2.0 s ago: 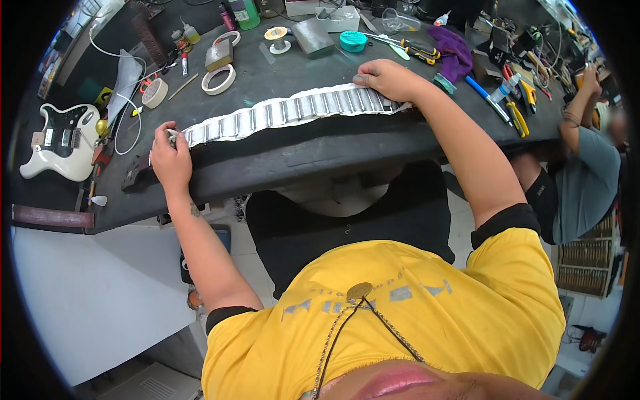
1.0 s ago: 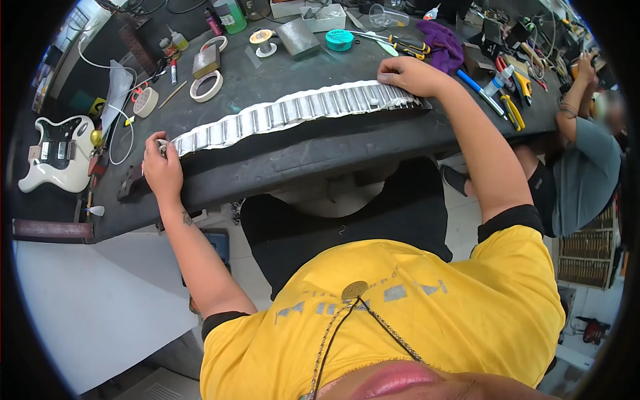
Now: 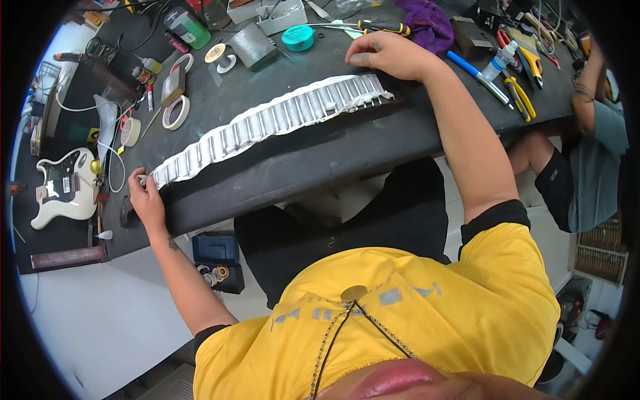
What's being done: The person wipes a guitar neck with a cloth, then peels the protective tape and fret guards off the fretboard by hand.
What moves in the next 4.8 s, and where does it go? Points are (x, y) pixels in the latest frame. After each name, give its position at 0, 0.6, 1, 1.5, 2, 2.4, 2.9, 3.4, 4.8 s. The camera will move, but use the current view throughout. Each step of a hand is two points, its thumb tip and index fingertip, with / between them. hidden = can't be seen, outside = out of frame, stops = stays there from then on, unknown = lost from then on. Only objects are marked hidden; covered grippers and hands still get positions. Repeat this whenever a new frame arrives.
white masking tape strip: (258, 126) (262, 120) (263, 119) (260, 120) (236, 129) (211, 145) (219, 138) (218, 141) (280, 110)
left hand: (147, 177)/(142, 169) (147, 176)/(143, 169) (147, 175)/(143, 167) (147, 175)/(143, 166) (146, 174)/(144, 171) (157, 195)/(150, 200) (158, 170)/(157, 164) (160, 162)/(155, 157) (177, 151)/(178, 148)
right hand: (348, 64)/(351, 66) (349, 59)/(353, 61) (351, 68)/(359, 68) (359, 76)/(363, 69) (245, 153)/(231, 119) (237, 153)/(223, 120) (232, 156)/(225, 124) (232, 156)/(228, 126) (212, 138)/(222, 126)

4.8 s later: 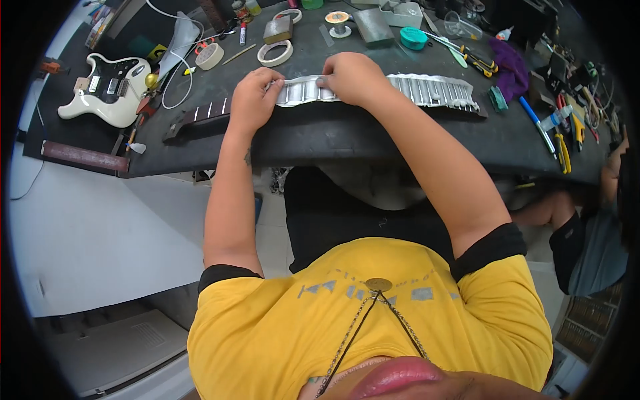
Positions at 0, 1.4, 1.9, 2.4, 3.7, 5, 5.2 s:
white masking tape strip: (392, 87) (340, 87) (362, 87) (379, 88) (405, 90) (442, 91) (443, 97)
left hand: (279, 82)/(280, 80) (331, 94)/(324, 67) (352, 79)/(335, 70) (391, 94)/(380, 86) (408, 93)/(406, 84) (439, 83)/(430, 77) (440, 96)/(432, 88)
right hand: (322, 84)/(332, 79) (337, 78)/(331, 70) (364, 81)/(364, 72) (384, 84)/(388, 87) (423, 87)/(422, 86) (462, 95)/(459, 91) (465, 111)/(465, 106)

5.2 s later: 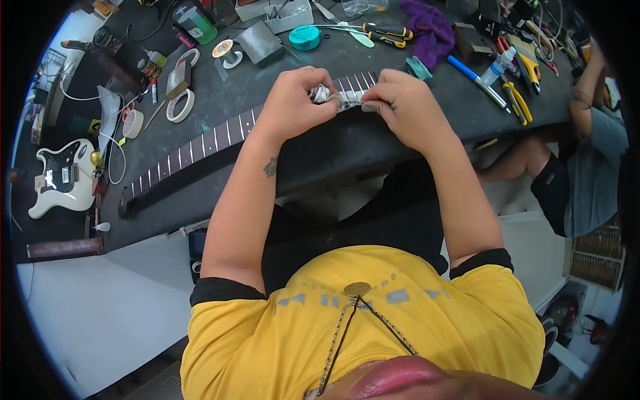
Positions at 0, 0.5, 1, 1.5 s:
white masking tape strip: (338, 98) (325, 104) (308, 234) (302, 227)
left hand: (336, 98)/(324, 93) (330, 107)/(327, 99) (266, 186)/(329, 180) (255, 214)/(304, 207)
right hand: (370, 104)/(368, 98) (348, 173)/(359, 118) (292, 251)/(314, 240) (294, 241)/(285, 224)

